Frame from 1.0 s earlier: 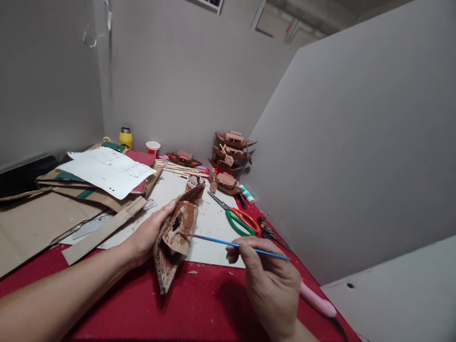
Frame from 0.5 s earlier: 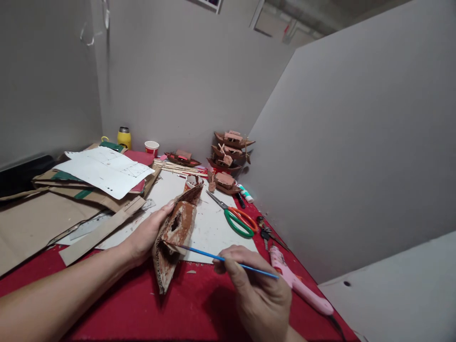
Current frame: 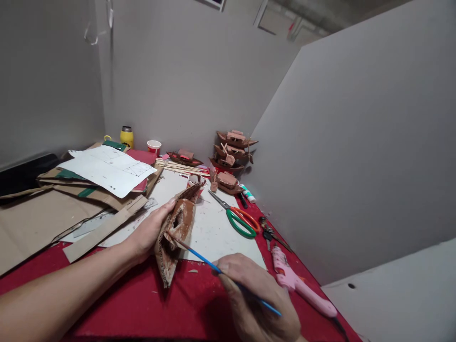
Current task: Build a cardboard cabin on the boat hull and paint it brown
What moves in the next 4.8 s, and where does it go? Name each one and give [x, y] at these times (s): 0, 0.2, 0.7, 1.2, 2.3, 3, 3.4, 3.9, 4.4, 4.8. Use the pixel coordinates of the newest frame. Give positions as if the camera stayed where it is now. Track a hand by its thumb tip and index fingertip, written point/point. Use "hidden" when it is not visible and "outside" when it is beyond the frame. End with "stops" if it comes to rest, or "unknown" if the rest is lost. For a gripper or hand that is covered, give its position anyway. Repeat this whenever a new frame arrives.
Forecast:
cardboard boat with partly painted curved cabin: [175, 233] [176, 233] [176, 232] [175, 233] [175, 231] [174, 232] [177, 229] [159, 204] [162, 205] [164, 210]
thin blue paintbrush: [222, 274] [231, 267] [240, 271] [230, 271] [236, 265] [238, 254] [233, 262] [228, 171] [212, 173] [224, 172]
left hand: [177, 199]/[188, 198] [178, 200]/[188, 199] [176, 199]/[187, 202] [176, 199]/[187, 199] [174, 197]/[184, 196] [176, 200]/[186, 201] [177, 202]/[190, 204] [152, 181]/[170, 184] [155, 182]/[171, 190] [158, 185]/[176, 196]
right hand: [227, 274]/[224, 271] [228, 273]/[225, 269] [238, 276]/[241, 267] [232, 272]/[231, 265] [236, 276]/[238, 268] [239, 268]/[240, 259] [243, 268]/[240, 262] [230, 167]/[230, 174] [204, 172]/[205, 172] [224, 167]/[223, 173]

